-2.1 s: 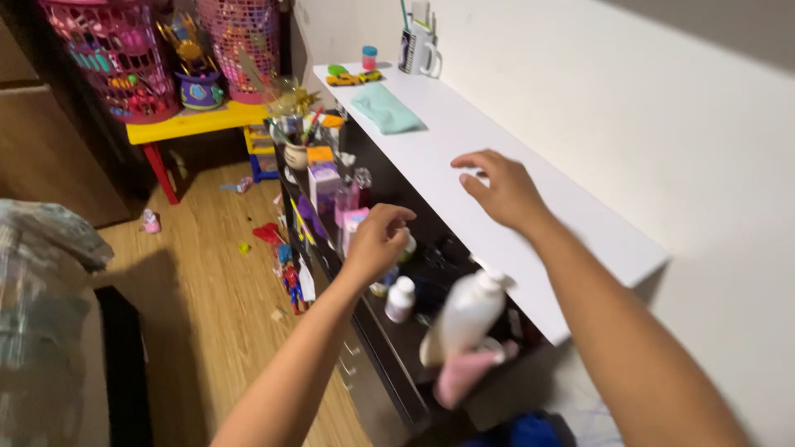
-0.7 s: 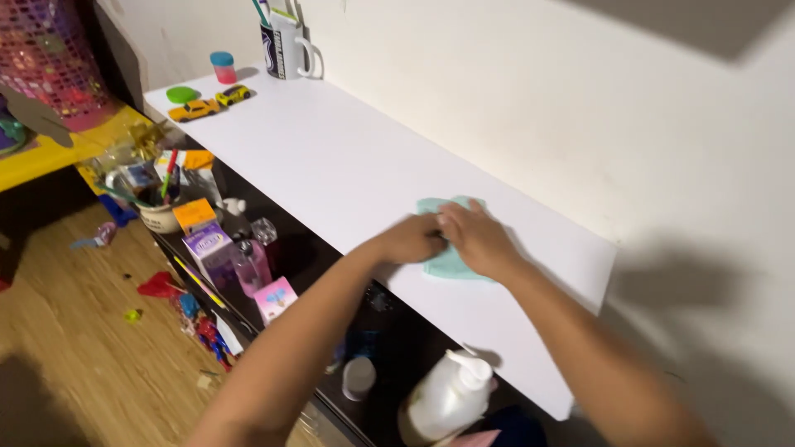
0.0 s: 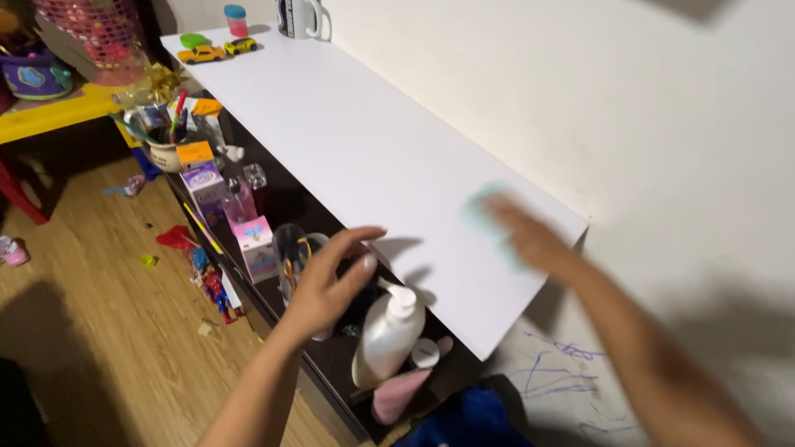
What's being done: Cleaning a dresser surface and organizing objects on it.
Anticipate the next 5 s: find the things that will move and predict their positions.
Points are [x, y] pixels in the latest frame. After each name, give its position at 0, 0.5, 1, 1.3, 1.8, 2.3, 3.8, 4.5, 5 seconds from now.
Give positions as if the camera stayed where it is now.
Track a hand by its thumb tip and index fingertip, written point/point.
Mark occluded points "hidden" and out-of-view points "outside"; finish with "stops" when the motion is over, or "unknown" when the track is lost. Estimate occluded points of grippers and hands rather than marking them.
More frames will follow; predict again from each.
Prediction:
mint green cloth: [497, 221] [520, 232] [511, 238] [453, 289] [541, 364] [569, 299] [559, 270] [483, 273] [502, 202]
left hand: [373, 262]/[378, 232] [406, 314]/[383, 265] [404, 323]/[381, 272] [408, 319]/[383, 270] [369, 292]/[344, 252] [527, 281]/[520, 242] [551, 225]/[553, 219] [351, 208]/[350, 181] [342, 214]/[318, 185]
right hand: [520, 237]/[485, 202] [532, 248]/[501, 215] [511, 254]/[483, 219] [430, 311]/[431, 252] [544, 343]/[513, 299] [593, 256]/[553, 245] [598, 241]/[623, 185] [485, 253]/[485, 218] [478, 204]/[476, 176]

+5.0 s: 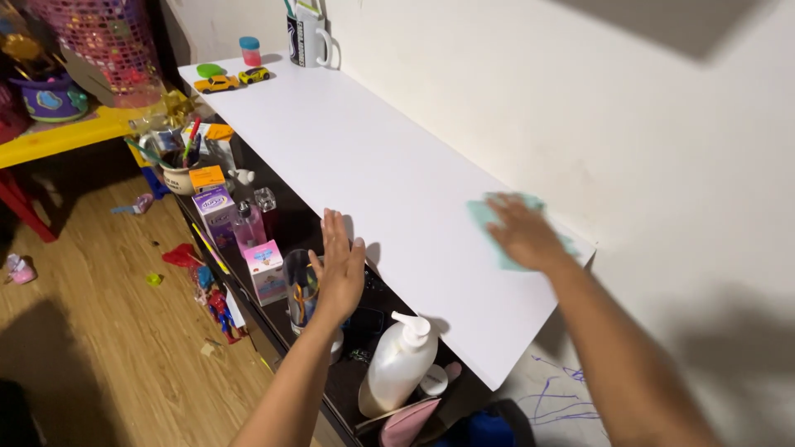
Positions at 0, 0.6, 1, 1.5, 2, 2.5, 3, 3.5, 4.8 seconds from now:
mint green cloth: [515, 231] [527, 223] [538, 222] [540, 236] [482, 304] [531, 231] [459, 309] [543, 419] [412, 231]
left hand: [359, 242]/[335, 213] [374, 190]/[346, 171] [373, 193]/[346, 172] [375, 193]/[349, 174] [372, 198]/[347, 178] [422, 353]/[405, 305] [412, 359]/[392, 320] [422, 365]/[403, 322] [365, 318]/[377, 297]
right hand: [491, 232]/[488, 205] [500, 222]/[498, 196] [561, 214]/[554, 196] [556, 227]/[556, 203] [460, 317]/[446, 278] [505, 228]/[510, 203] [449, 356]/[413, 299] [557, 421]/[549, 433] [385, 232]/[380, 195]

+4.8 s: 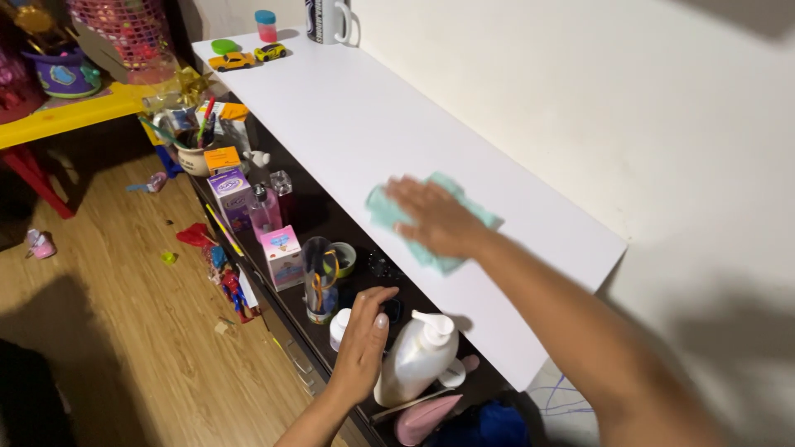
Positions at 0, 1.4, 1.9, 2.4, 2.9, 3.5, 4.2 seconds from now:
mint green cloth: [430, 221] [553, 247] [467, 163] [424, 133] [358, 125] [368, 93] [473, 177]
left hand: [381, 314]/[393, 292] [351, 178]/[347, 168] [329, 203]/[320, 167] [320, 147]/[310, 120] [308, 120]/[300, 97] [327, 124]/[308, 98] [334, 134]/[312, 107]
right hand: [402, 222]/[397, 182] [527, 248]/[524, 214] [447, 161]/[446, 138] [407, 129]/[408, 110] [341, 130]/[334, 109] [347, 87]/[356, 72] [457, 175]/[464, 153]

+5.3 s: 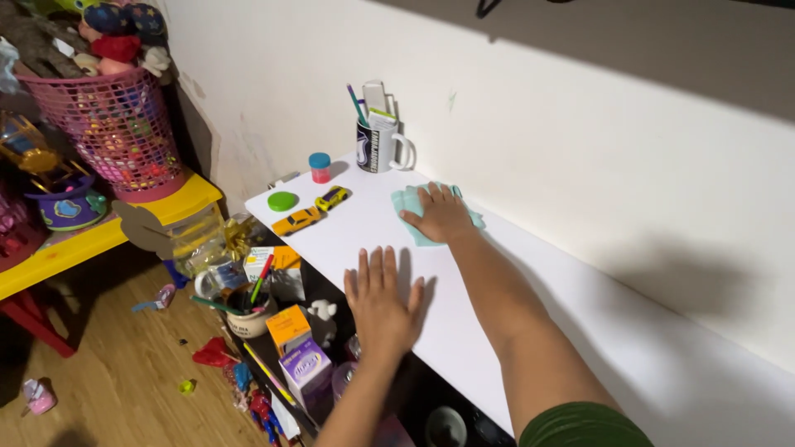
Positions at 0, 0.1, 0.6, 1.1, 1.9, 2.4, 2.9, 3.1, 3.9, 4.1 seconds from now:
mint green cloth: [432, 214] [443, 224] [621, 336] [784, 441] outside outside outside outside outside outside
left hand: [419, 280]/[386, 249] [418, 279]/[384, 249] [495, 364]/[465, 317] outside outside outside outside outside outside outside
right hand: [405, 214]/[423, 187] [415, 225]/[434, 197] [597, 343]/[609, 300] [766, 441]/outside outside outside outside outside outside outside

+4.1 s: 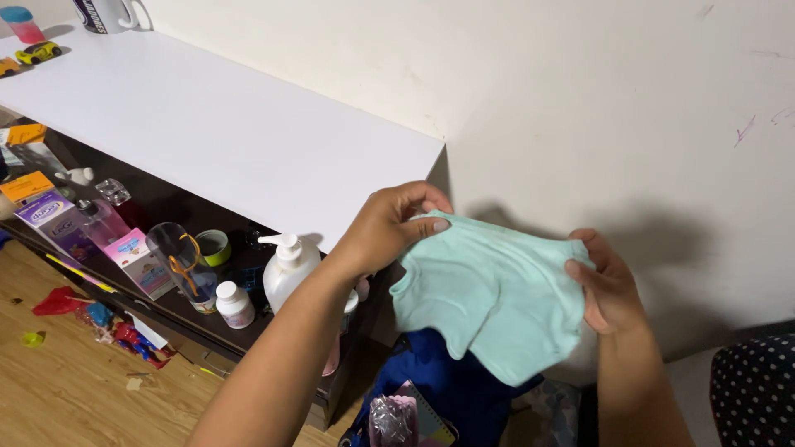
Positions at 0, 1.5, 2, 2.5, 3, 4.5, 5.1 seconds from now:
mint green cloth: [489, 293] [494, 298] [482, 276] [443, 292] [373, 212] [325, 214] [356, 227]
left hand: [447, 226]/[449, 217] [369, 262]/[426, 255] [389, 253]/[428, 248] [439, 251]/[452, 241] [327, 147]/[314, 119] [306, 257]/[276, 216] [299, 260]/[278, 225]
right hand: [572, 262]/[569, 243] [603, 277]/[606, 261] [580, 269]/[583, 252] [479, 274]/[486, 210] [400, 173]/[414, 123] [306, 226]/[283, 194] [332, 233]/[317, 206]

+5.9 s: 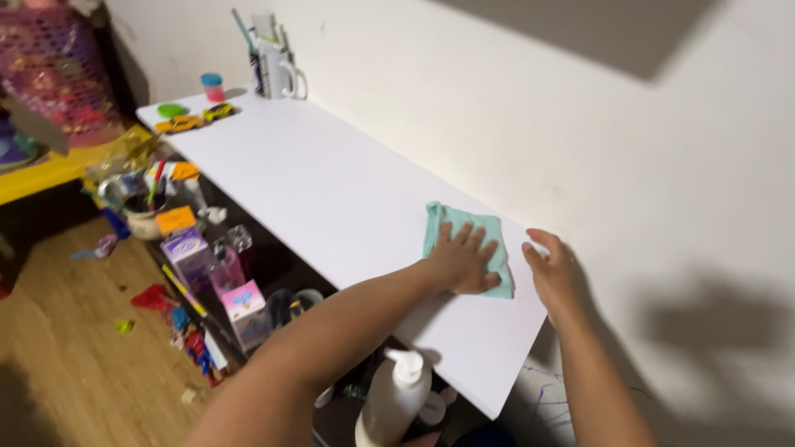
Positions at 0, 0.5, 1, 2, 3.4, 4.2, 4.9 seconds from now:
mint green cloth: [468, 250] [487, 260] [385, 176] [300, 143] [356, 222] [316, 180] [282, 179]
left hand: [498, 279]/[493, 241] [514, 274]/[515, 252] [407, 186]/[400, 159] [328, 143]/[298, 123] [253, 183]/[263, 167] [244, 214]/[243, 194] [243, 190]/[222, 168]
right hand: [524, 246]/[530, 235] [498, 209]/[506, 199] [428, 192]/[435, 180] [415, 192]/[417, 177] [379, 172]/[398, 145] [288, 190]/[281, 161] [262, 196]/[242, 171]

